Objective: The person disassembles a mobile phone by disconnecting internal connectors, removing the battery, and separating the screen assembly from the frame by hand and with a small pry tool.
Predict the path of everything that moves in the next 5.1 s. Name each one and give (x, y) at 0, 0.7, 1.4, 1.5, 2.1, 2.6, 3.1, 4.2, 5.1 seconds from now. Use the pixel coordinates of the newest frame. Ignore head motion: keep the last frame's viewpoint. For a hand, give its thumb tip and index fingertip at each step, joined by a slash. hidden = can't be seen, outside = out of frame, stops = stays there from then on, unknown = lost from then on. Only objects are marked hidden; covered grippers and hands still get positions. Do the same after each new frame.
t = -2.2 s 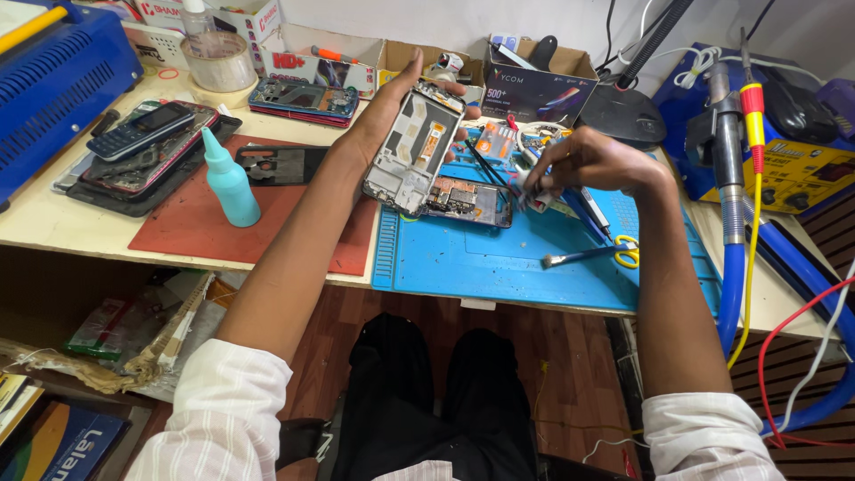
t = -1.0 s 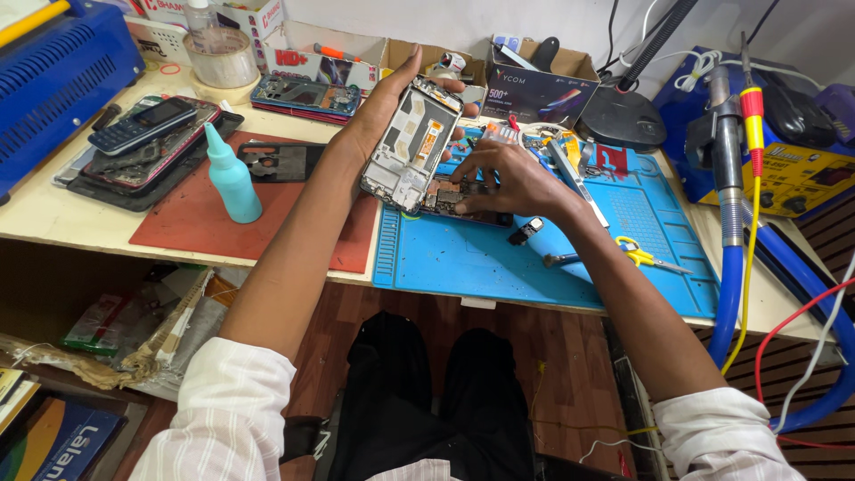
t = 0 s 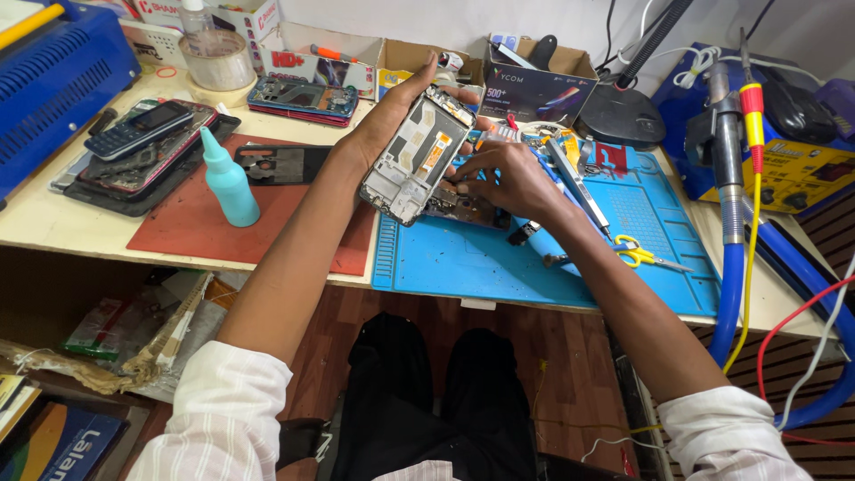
phone screen frame with orange flex cable: (418, 155) (421, 161) (413, 170) (413, 173) (411, 190) (405, 159) (427, 185) (464, 195) (467, 196)
left hand: (429, 55)/(476, 97) (430, 60)/(477, 103) (443, 71)/(470, 120) (446, 76)/(469, 124) (476, 142)/(473, 146) (441, 93)/(448, 96) (478, 116)/(479, 125) (474, 93)/(515, 129) (493, 122)/(497, 130)
right hand: (461, 195)/(455, 175) (457, 210)/(455, 187) (469, 218)/(464, 196) (471, 216)/(471, 200) (490, 161)/(495, 155) (484, 188)/(487, 178) (491, 140)/(491, 121) (495, 145)/(500, 123) (497, 144)/(504, 110)

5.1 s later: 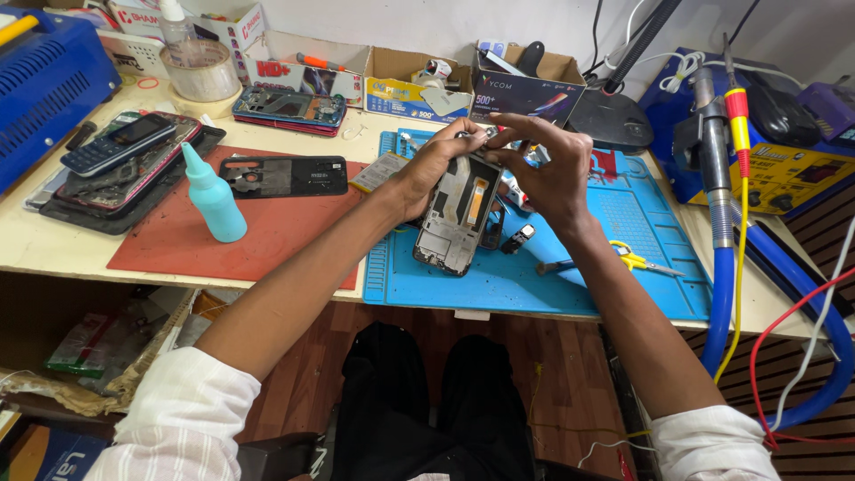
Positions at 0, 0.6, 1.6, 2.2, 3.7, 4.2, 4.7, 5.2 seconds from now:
phone screen frame with orange flex cable: (458, 204) (463, 208) (473, 206) stops
left hand: (482, 131)/(487, 139) (492, 135)/(496, 134) (495, 168)/(486, 140) (499, 169)/(489, 144) (484, 139)/(480, 144) stops
right hand: (487, 152)/(493, 119) (499, 151)/(501, 126) (511, 140)/(511, 121) (502, 149)/(503, 129) (506, 155)/(509, 142) (505, 160)/(508, 146) (503, 149)/(503, 147) (511, 132)/(497, 143)

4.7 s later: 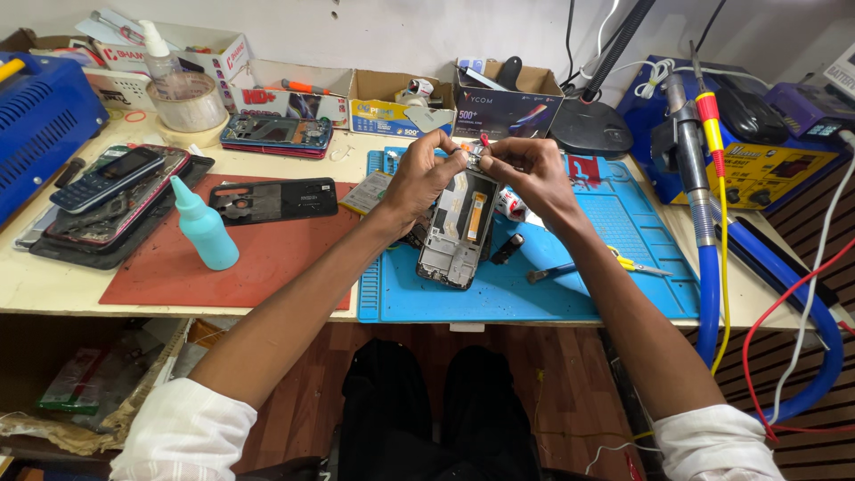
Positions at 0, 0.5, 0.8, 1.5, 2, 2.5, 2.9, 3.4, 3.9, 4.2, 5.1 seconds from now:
phone screen frame with orange flex cable: (458, 220) (455, 219) (455, 217) (455, 220) (460, 222) (461, 223) (460, 222) (458, 221) (463, 221) (462, 222) (473, 206)
left hand: (466, 155)/(459, 157) (462, 152)/(457, 153) (459, 148)/(456, 155) (457, 150)/(460, 157) (458, 151)/(457, 159) (464, 157)/(458, 160) (470, 156)/(461, 157) (467, 159)/(463, 156) (469, 159)/(465, 156) (470, 159)/(468, 156) (476, 161)/(478, 154)
right hand: (483, 163)/(483, 161) (489, 146)/(476, 157) (479, 165)/(483, 147) (485, 177)/(485, 163) (484, 171)/(485, 164) (486, 166)/(487, 156) (487, 159)/(486, 165) (481, 158)/(482, 162) (503, 141)/(483, 152) (491, 161)/(491, 165) (501, 144)/(494, 141)

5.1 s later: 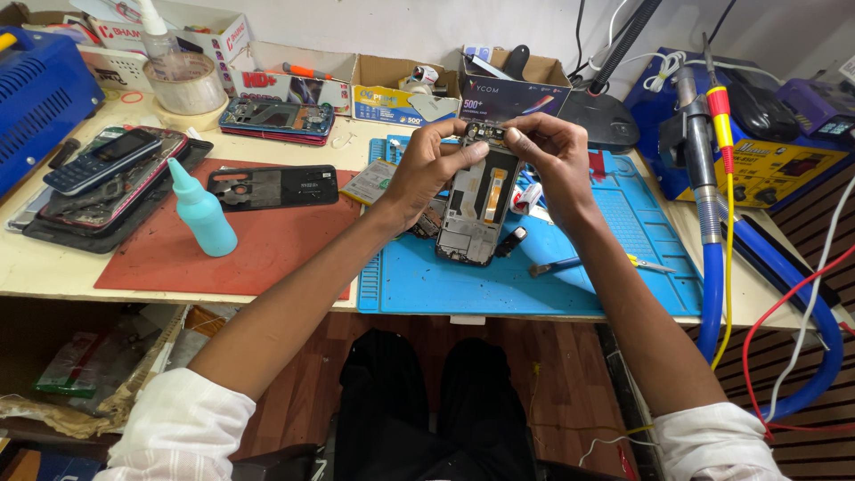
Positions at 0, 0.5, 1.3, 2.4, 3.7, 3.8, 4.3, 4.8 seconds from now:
phone screen frame with orange flex cable: (478, 196) (474, 199) (477, 206) (455, 206) (463, 208) (466, 208) (471, 204) (467, 213)
left hand: (484, 150)/(485, 144) (466, 143)/(468, 145) (487, 145)/(476, 152) (474, 135)/(500, 152) (476, 143)/(481, 145) (479, 148)/(481, 146) (483, 148)/(479, 145) (481, 148)/(474, 152)
right hand: (509, 133)/(502, 130) (504, 142)/(489, 133) (496, 147)/(502, 151) (512, 143)/(498, 156) (499, 145)/(489, 147) (495, 149)/(489, 136) (498, 147)/(492, 143) (494, 152)/(492, 153)

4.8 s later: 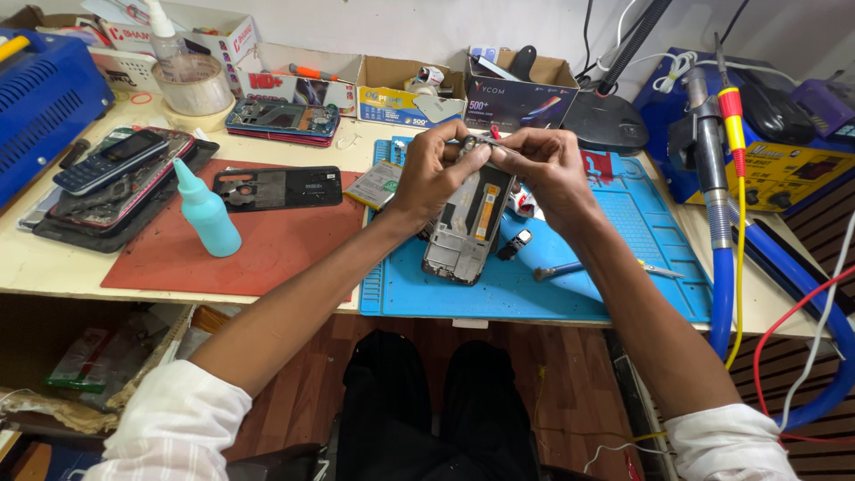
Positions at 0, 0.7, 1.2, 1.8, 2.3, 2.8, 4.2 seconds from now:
phone screen frame with orange flex cable: (469, 215) (446, 200) (438, 202) (449, 199) (459, 200) (463, 192) (469, 193)
left hand: (482, 150)/(476, 154) (458, 139)/(466, 146) (449, 137)/(452, 138) (433, 113)/(457, 135) (446, 133)/(466, 138) (429, 127)/(455, 125) (430, 100)/(468, 123)
right hand: (496, 155)/(494, 156) (514, 213)/(509, 204) (508, 242)/(507, 226) (525, 170)/(531, 158) (512, 165)/(516, 156) (485, 203)/(487, 194) (499, 162)/(501, 152)

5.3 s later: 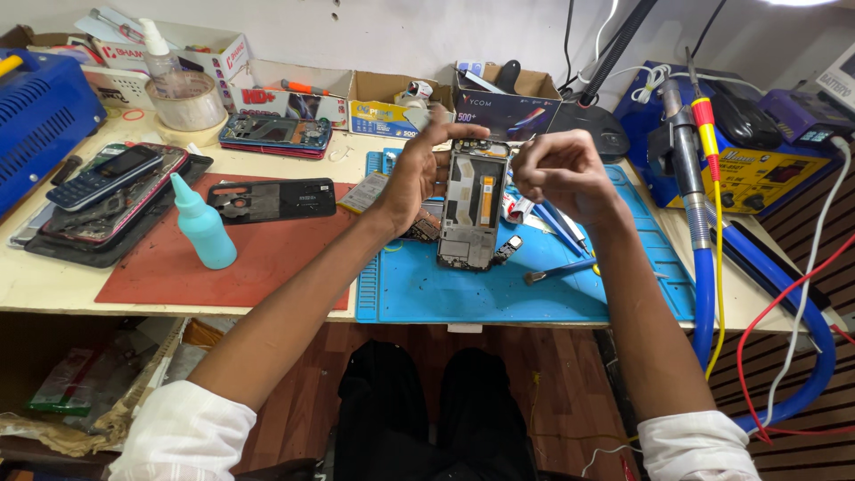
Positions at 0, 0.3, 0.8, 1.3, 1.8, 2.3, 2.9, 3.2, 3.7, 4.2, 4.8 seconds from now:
phone screen frame with orange flex cable: (473, 204) (478, 209) (477, 208) (489, 201) (488, 201) (490, 203) stops
left hand: (436, 115)/(485, 136) (492, 169)/(485, 150) (483, 161)/(473, 160) (474, 154)/(465, 153) (470, 148)/(465, 148) (474, 151)/(468, 150) (478, 152)/(472, 150) (478, 154)/(472, 153) (481, 158)/(473, 155) (491, 168)/(481, 158) (488, 165)/(484, 159)
right hand: (540, 179)/(530, 180) (495, 162)/(490, 142) (532, 131)/(523, 116) (518, 143)/(518, 131) (509, 153)/(510, 132) (507, 152)/(510, 132) (511, 149)/(516, 135) stops

